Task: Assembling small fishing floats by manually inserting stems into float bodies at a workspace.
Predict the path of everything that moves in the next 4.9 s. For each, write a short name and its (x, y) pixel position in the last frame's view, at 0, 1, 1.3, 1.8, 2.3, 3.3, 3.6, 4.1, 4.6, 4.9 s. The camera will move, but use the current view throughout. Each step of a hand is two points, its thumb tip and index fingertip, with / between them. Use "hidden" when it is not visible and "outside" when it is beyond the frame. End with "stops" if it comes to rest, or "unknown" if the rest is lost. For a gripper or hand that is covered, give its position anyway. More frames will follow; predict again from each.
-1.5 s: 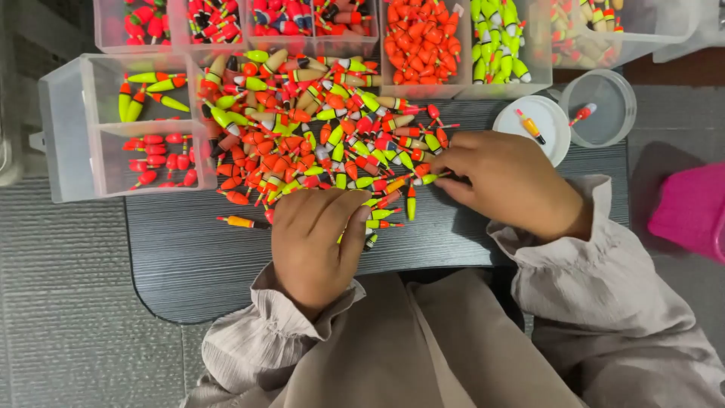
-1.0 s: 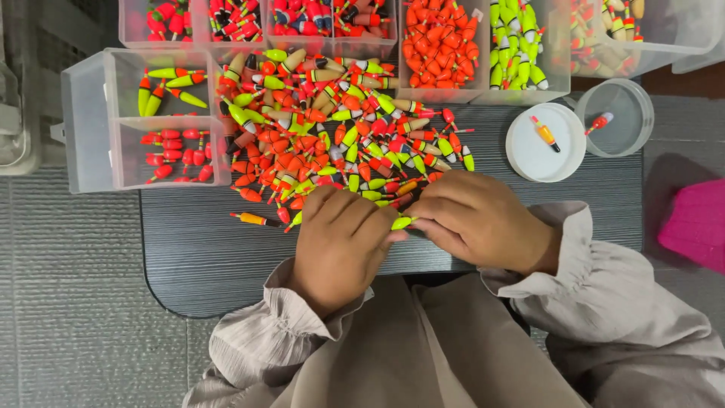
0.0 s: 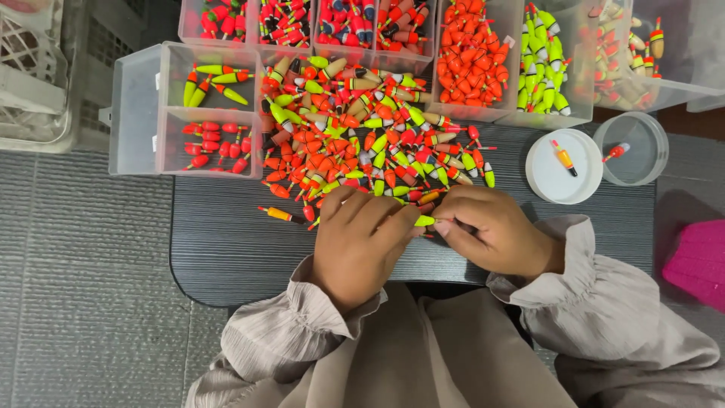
yellow float with white end: (425, 221) (467, 162) (580, 96) hidden hidden hidden hidden hidden hidden hidden
red and brown cylindrical float: hidden hidden hidden hidden (419, 233) (415, 213) (424, 210) (428, 157) hidden hidden
left hand: (422, 221)/(415, 210) (421, 220)/(409, 193) (422, 215)/(413, 193) (420, 220)/(414, 191) (428, 241)/(408, 226) (411, 221)/(408, 198) (407, 212)/(415, 205) (390, 212)/(361, 174) (333, 235)/(306, 205) (357, 221)/(340, 186)
right hand: (439, 222)/(436, 229) (482, 175)/(478, 180) (572, 109)/(588, 78) (463, 155)/(465, 148) (433, 241)/(425, 233) (438, 212)/(419, 213) (439, 208)/(422, 209) (450, 167)/(444, 165) (414, 142)/(406, 120) (399, 156)/(402, 135)

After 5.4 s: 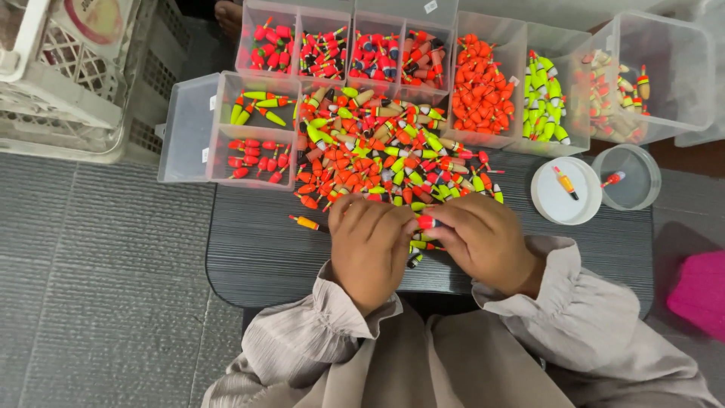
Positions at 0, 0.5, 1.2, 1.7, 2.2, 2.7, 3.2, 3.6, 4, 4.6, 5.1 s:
orange oval float: hidden hidden hidden hidden hidden hidden (431, 234) (453, 246) (457, 245) (448, 242) (446, 238)
left hand: (414, 219)/(411, 214) (418, 223)/(413, 221) (417, 223)/(412, 222) (417, 225)/(412, 223) (349, 250)/(330, 220) (362, 233)/(346, 204) (425, 237)/(422, 231) (445, 241)/(439, 241) (449, 246)/(441, 246) (438, 243)/(434, 237) (435, 240)/(432, 232)
right hand: (430, 228)/(428, 210) (427, 232)/(428, 216) (425, 233)/(427, 209) (427, 231)/(427, 212) (411, 77)/(415, 44) (373, 170)/(378, 154) (430, 241)/(428, 231) (447, 267)/(448, 235) (444, 254)/(450, 226) (447, 251)/(443, 234) (446, 242)/(442, 226)

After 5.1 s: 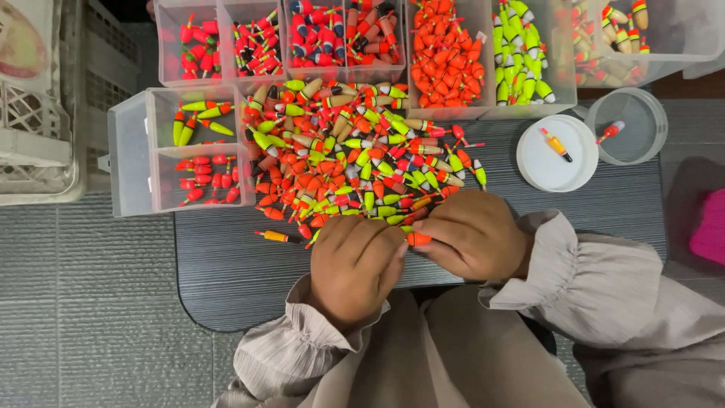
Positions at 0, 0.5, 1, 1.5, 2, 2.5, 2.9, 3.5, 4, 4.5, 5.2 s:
yellow float with white end: hidden hidden hidden (428, 177) (431, 181) (430, 180) (430, 180) (435, 184) (512, 91) hidden hidden
red and brown cylindrical float: hidden hidden (475, 243) (475, 243) (475, 243) (475, 243) (475, 243) (475, 243) (475, 243) (474, 235) (446, 190)
left hand: (405, 244)/(403, 234) (378, 225)/(372, 210) (395, 204)/(385, 191) (424, 186)/(420, 161) (431, 185)/(419, 169) (420, 172)/(425, 173) (431, 179)/(422, 172) (430, 182)/(432, 177) (430, 176)/(428, 145) (428, 182)/(425, 148) (416, 183)/(410, 185)
right hand: (420, 243)/(413, 226) (472, 111)/(480, 78) (443, 195)/(453, 191) (444, 175)/(442, 174) (447, 181)/(444, 178) (443, 183)/(440, 185) (444, 185)/(441, 185) (445, 187)/(438, 193) (523, 113)/(520, 109) (475, 233)/(468, 226) (444, 187)/(443, 175)

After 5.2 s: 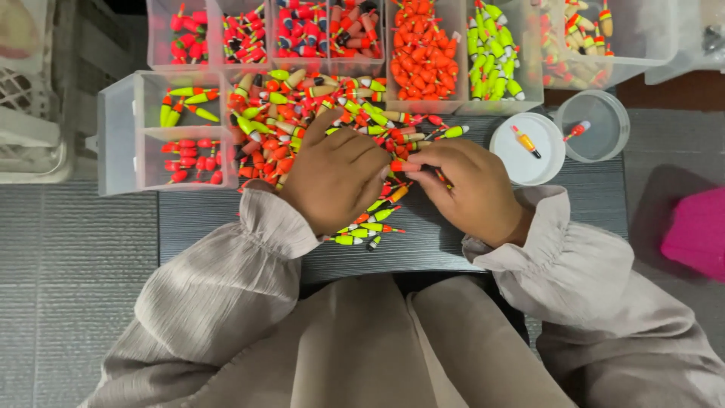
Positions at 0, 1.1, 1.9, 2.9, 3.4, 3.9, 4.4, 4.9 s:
long yellow float with orange cap: hidden hidden hidden (427, 183) (400, 169) stops
left hand: (384, 164)/(379, 167) (386, 160)/(383, 154) (386, 159)/(381, 152) (377, 155)/(378, 138) (386, 169)/(377, 158) (384, 160)/(378, 155) stops
right hand: (412, 171)/(411, 159) (409, 170)/(418, 142) (415, 163)/(415, 145) (434, 194)/(451, 192) (405, 177)/(400, 159) (408, 170)/(407, 165) (404, 176)/(407, 157) (407, 171)/(406, 157)

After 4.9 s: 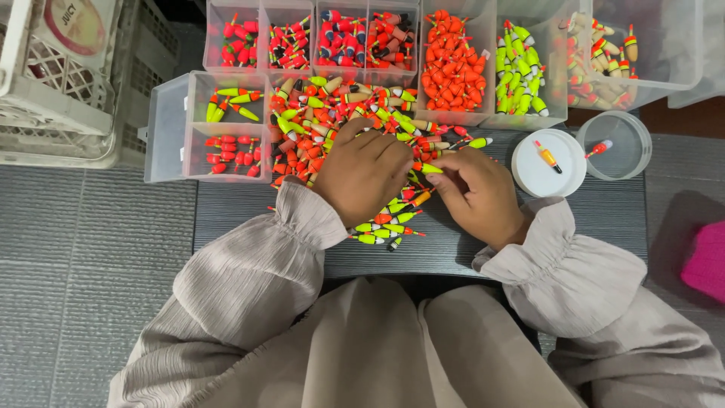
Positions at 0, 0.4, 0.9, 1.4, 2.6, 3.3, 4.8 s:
amber float with black tip: (421, 198) (421, 198) (417, 196) (428, 170) (427, 167) (425, 170) (559, 152)
left hand: (410, 161)/(404, 154) (265, 96)/(274, 110) (203, 103)/(189, 104) (410, 169)/(402, 162) (413, 166)/(413, 158) (415, 171)/(413, 160) (399, 161)/(405, 149)
right hand: (432, 174)/(432, 162) (423, 193)/(427, 177) (428, 199)/(425, 189) (433, 178)/(435, 161) (443, 171)/(435, 166) (442, 172)/(436, 174) (591, 160)/(574, 172)

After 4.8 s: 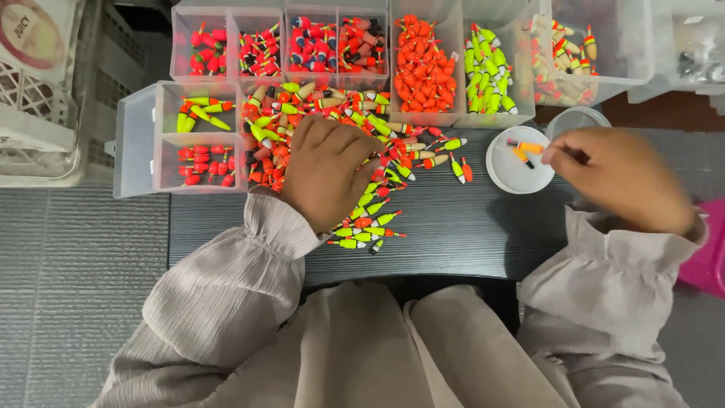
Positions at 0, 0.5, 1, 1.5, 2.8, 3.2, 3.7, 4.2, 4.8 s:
amber float with black tip: (529, 147) (517, 164) (505, 181) (505, 181) (505, 181) (505, 181) (505, 181) hidden hidden
tan float with striped orange cap: (435, 161) (436, 166) (405, 174) (406, 173) (407, 171) (405, 178) (406, 173) (414, 157) hidden
left hand: (375, 163)/(381, 151) (385, 170)/(386, 155) (389, 173)/(384, 166) (389, 171)/(386, 167) (390, 171)/(389, 163) (397, 175)/(389, 173) (392, 173)/(386, 170) (399, 167)/(394, 147) (380, 157)/(380, 132)
right hand: (559, 154)/(545, 166) (437, 175)/(436, 157) (407, 178)/(405, 163) (409, 176)/(409, 161) (410, 175)/(410, 163) (412, 175)/(411, 183) (412, 177)/(410, 165) (426, 160)/(424, 159) (466, 174)/(473, 160)

